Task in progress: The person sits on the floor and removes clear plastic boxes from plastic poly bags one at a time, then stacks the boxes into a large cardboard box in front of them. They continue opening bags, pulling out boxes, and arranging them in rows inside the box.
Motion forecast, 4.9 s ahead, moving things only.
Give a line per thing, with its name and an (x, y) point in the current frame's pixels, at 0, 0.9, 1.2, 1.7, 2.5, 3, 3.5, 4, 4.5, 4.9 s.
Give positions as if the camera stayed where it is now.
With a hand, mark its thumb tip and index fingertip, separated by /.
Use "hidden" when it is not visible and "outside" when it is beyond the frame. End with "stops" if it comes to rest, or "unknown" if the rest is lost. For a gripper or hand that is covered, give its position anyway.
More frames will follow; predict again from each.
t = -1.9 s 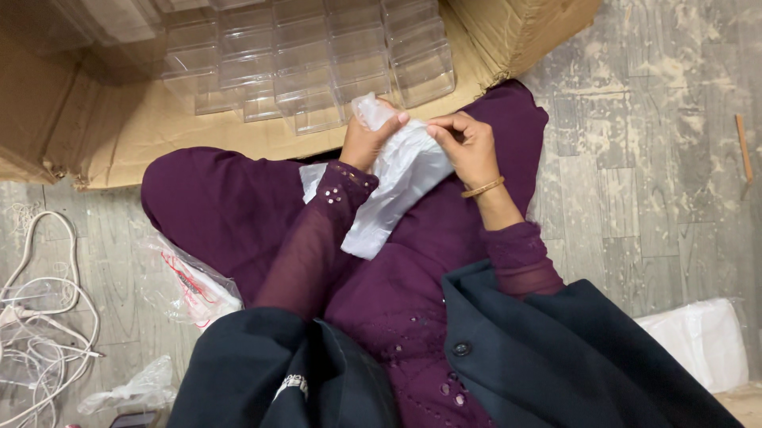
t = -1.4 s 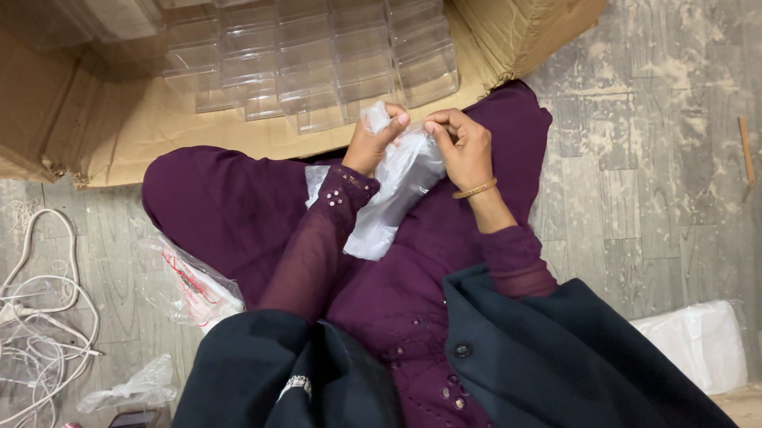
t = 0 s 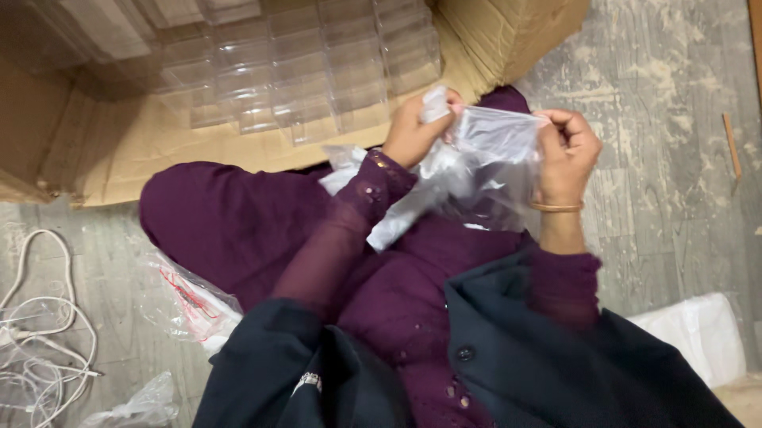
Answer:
bunch of thin poly bags: (419, 190) (441, 191) (436, 188) (426, 191) (360, 174) (370, 185) (376, 190) (380, 204) (419, 194) (426, 191)
clear poly bag: (494, 166) (553, 220) hidden hidden hidden hidden hidden hidden hidden hidden
clear poly bag: hidden hidden hidden hidden (393, 162) (399, 165) (401, 159) (415, 156) (578, 181) (578, 66)
clear plastic box: hidden hidden hidden hidden hidden (368, 99) (383, 112) (394, 144) (590, 182) (581, 65)
left hand: (449, 117)/(456, 110) (454, 124)/(461, 135) (447, 121)/(456, 128) (448, 131)/(451, 130) (352, 102)/(341, 104) (343, 123)/(340, 87) (354, 122)/(348, 97) (372, 140)/(373, 130) (410, 109)/(426, 119) (427, 133)/(435, 121)
right hand: (537, 122)/(535, 113) (595, 170)/(584, 177) (585, 117)/(578, 110) (469, 145)/(463, 141) (422, 75)/(418, 76) (417, 97)/(403, 75) (428, 93)/(417, 74) (423, 116)/(421, 122) (608, 144)/(589, 153) (622, 107)/(624, 99)

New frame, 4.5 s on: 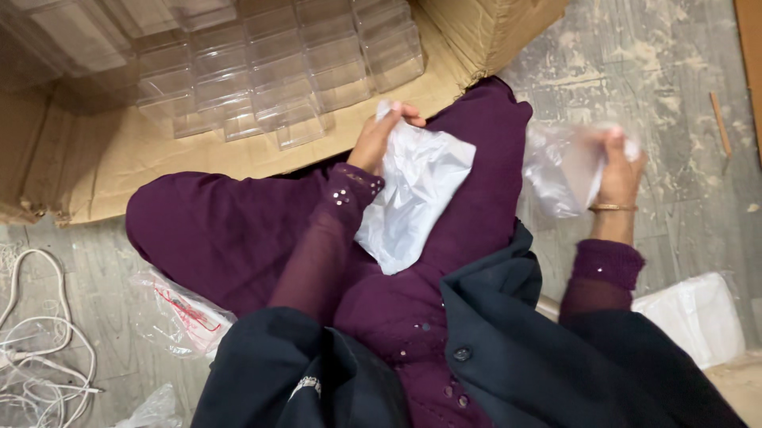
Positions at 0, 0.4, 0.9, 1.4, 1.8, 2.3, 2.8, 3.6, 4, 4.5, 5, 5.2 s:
bunch of thin poly bags: (411, 190) (418, 187) (403, 190) (365, 199) (340, 180) (377, 204) (381, 205) (401, 193) (400, 196) (396, 195) (386, 197) (371, 201)
clear poly bag: (569, 169) (563, 53) hidden hidden hidden hidden hidden hidden hidden hidden hidden hidden
clear plastic box: (581, 169) (567, 52) hidden hidden hidden hidden hidden hidden hidden hidden hidden hidden
clear poly bag: hidden hidden hidden (383, 156) (325, 145) (382, 181) (454, 192) hidden hidden hidden hidden hidden
clear plastic box: hidden hidden (301, 130) (301, 130) (335, 145) (368, 158) (464, 193) hidden hidden hidden hidden hidden
clear poly bag: hidden hidden hidden hidden hidden hidden hidden (455, 205) (439, 205) (433, 197) (414, 185) (405, 183)
left hand: (397, 105)/(414, 115) (415, 129)/(422, 117) (408, 119)/(401, 119) (337, 132)/(339, 135) (275, 135)/(250, 113) (330, 150)/(331, 142) (392, 134)/(395, 132) (399, 130)/(406, 116) (390, 118)/(397, 114) (385, 120)/(392, 117) (368, 119)/(379, 138) (345, 119)/(356, 135)
right hand: (597, 130)/(579, 139) (610, 92)/(611, 84) (435, 126)/(434, 123) (450, 114)/(436, 131) (326, 87)/(320, 84) (392, 122)/(391, 123) (468, 134)/(445, 143) (483, 96)/(493, 88) (427, 131)/(424, 115) (418, 127)/(422, 121) (427, 120)/(416, 138) (435, 97)/(416, 106)

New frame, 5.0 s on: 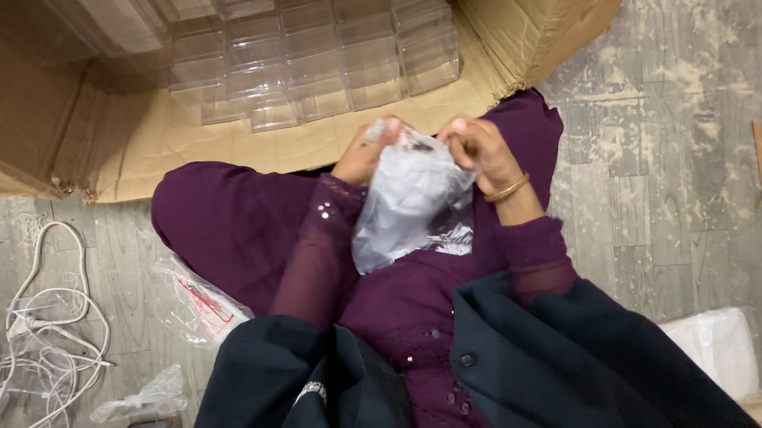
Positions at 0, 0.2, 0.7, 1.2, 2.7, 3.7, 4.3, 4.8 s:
bunch of thin poly bags: (405, 202) (390, 204) (386, 204) (392, 198) (407, 213) (429, 191) (416, 198) (383, 170)
clear poly bag: (435, 193) (426, 190) (421, 186) (436, 168) (488, 204) hidden hidden hidden
clear poly bag: hidden hidden hidden hidden hidden hidden (442, 157) (398, 130)
left hand: (395, 122)/(403, 141) (372, 121)/(381, 137) (370, 114)/(379, 133) (400, 109)/(404, 126) (456, 112)/(464, 104) (443, 116)/(457, 112) (423, 113)/(432, 118) (378, 100)/(380, 90)
right hand: (455, 128)/(441, 144) (466, 106)/(445, 113) (415, 146)/(412, 144) (470, 94)/(465, 98) (487, 146)/(461, 144) (464, 149)/(471, 140) (464, 122)/(452, 133) (402, 104)/(403, 97)

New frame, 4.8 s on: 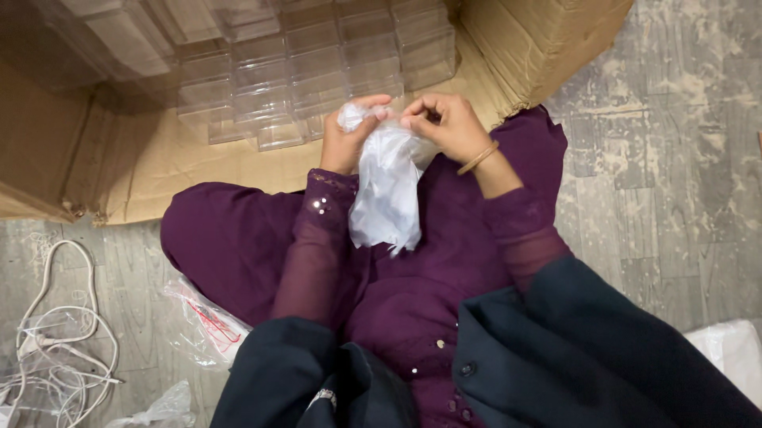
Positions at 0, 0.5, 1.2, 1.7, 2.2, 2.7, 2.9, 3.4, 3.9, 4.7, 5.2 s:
bunch of thin poly bags: (387, 184) (373, 190) (381, 218) (399, 225) (420, 201) (413, 206) (413, 205) (397, 215) (353, 188) (387, 232) (406, 218)
clear poly bag: (402, 145) (395, 146) (397, 179) (429, 214) (580, 196) hidden hidden hidden hidden hidden hidden
clear plastic box: hidden hidden (400, 153) (433, 226) (583, 193) hidden hidden hidden hidden hidden hidden
clear poly bag: hidden hidden hidden hidden hidden hidden hidden (412, 183) (358, 146) (406, 162) (533, 184)
clear plastic box: hidden hidden hidden hidden hidden (327, 115) (327, 115) (327, 115) (354, 131) (389, 151) (545, 178)
left hand: (382, 116)/(384, 106) (344, 114)/(358, 118) (363, 147)/(369, 141) (426, 138)/(431, 127) (429, 134)/(436, 128) (424, 141)/(425, 136) (415, 137)/(407, 131) (380, 131)/(392, 138) (313, 117)/(302, 108) (358, 151)/(358, 143) (420, 128)/(426, 120)
right hand: (406, 120)/(407, 112) (446, 100)/(436, 114) (431, 129)/(426, 129) (442, 169)/(422, 181) (614, 155)/(617, 161) (444, 158)/(450, 149) (450, 145)/(450, 139) (437, 129)/(433, 150) (369, 79)/(355, 68) (416, 129)/(410, 124) (566, 168)/(553, 148)

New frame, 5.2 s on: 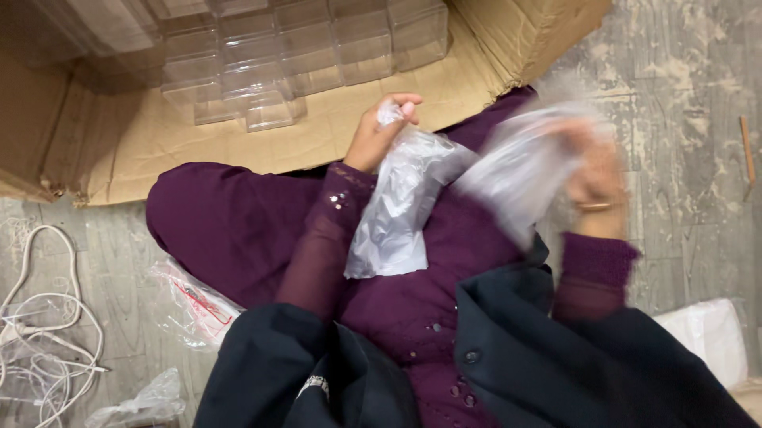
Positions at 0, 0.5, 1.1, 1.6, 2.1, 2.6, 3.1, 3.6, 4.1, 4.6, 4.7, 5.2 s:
bunch of thin poly bags: (399, 202) (403, 193) (394, 206) (330, 197) (359, 187) (399, 221) (416, 190) (416, 189) (414, 197) (386, 199) (377, 188) (377, 171)
clear poly bag: (524, 166) (597, 58) hidden hidden hidden hidden hidden hidden hidden hidden hidden hidden
clear plastic box: (536, 160) (604, 54) hidden hidden hidden hidden hidden hidden hidden hidden hidden hidden
clear poly bag: hidden hidden (417, 170) (337, 153) (357, 146) (397, 173) (576, 151) (613, 39) hidden hidden hidden hidden
clear plastic box: (270, 113) (270, 113) (270, 113) (304, 112) (332, 112) (392, 165) (582, 163) (621, 33) hidden hidden hidden hidden
clear poly bag: hidden hidden hidden hidden hidden hidden hidden hidden hidden (397, 168) (412, 138) (384, 136)
clear plastic box: hidden hidden hidden hidden hidden hidden hidden (367, 59) (367, 59) (367, 59) (367, 59) (374, 81)
left hand: (413, 110)/(418, 103) (419, 123)/(425, 114) (398, 124)/(407, 128) (276, 118)/(268, 107) (301, 116)/(299, 102) (366, 136)/(363, 130) (409, 112)/(412, 96) (414, 125)/(420, 107) (410, 120)/(401, 121) (358, 96)/(357, 111) (364, 86)/(354, 90) (350, 86)/(347, 68)
right hand: (557, 150)/(544, 132) (619, 84)/(625, 74) (439, 116)/(435, 113) (330, 87)/(321, 84) (372, 93)/(361, 80) (421, 126)/(411, 129) (633, 117)/(613, 122) (627, 65)/(633, 56) (437, 121)/(436, 119) (465, 85)/(460, 99) (441, 62)/(438, 63) (420, 88)/(409, 59)

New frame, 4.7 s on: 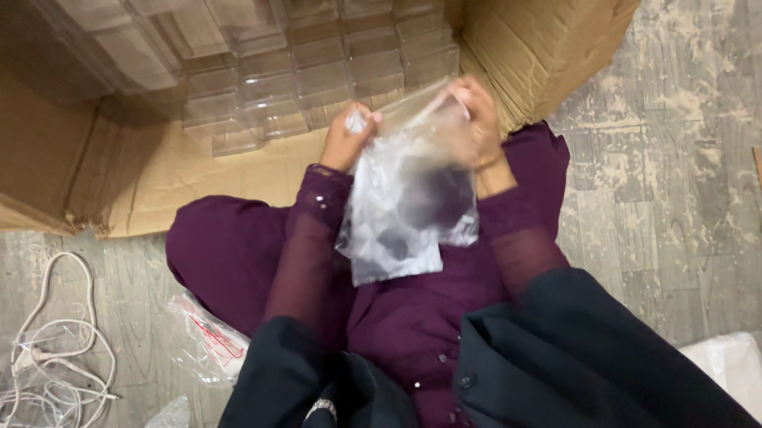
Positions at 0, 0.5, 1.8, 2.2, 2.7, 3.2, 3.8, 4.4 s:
bunch of thin poly bags: (387, 214) (387, 196) (442, 228) (432, 225) (410, 233) (357, 190) (388, 250) (411, 241)
clear poly bag: (423, 166) (395, 162) (592, 149) hidden hidden hidden hidden hidden
clear plastic box: (381, 86) (386, 112) (595, 148) hidden hidden hidden hidden hidden
clear poly bag: hidden hidden hidden hidden (431, 215) (357, 141) (402, 182) (503, 215)
clear plastic box: hidden hidden (330, 108) (330, 108) (330, 108) (333, 99) (392, 173) (514, 228)
left hand: (375, 115)/(366, 119) (361, 114)/(359, 97) (455, 155)/(459, 137) (451, 153)/(455, 138) (403, 144)/(407, 152) (301, 123)/(297, 87) (356, 172)/(361, 162) (441, 137)/(443, 129)
right hand: (452, 94)/(449, 95) (430, 117)/(420, 90) (633, 148)/(626, 146) (494, 161)/(492, 146) (472, 152)/(463, 163) (362, 86)/(338, 62) (417, 161)/(415, 153) (526, 176)/(506, 175)

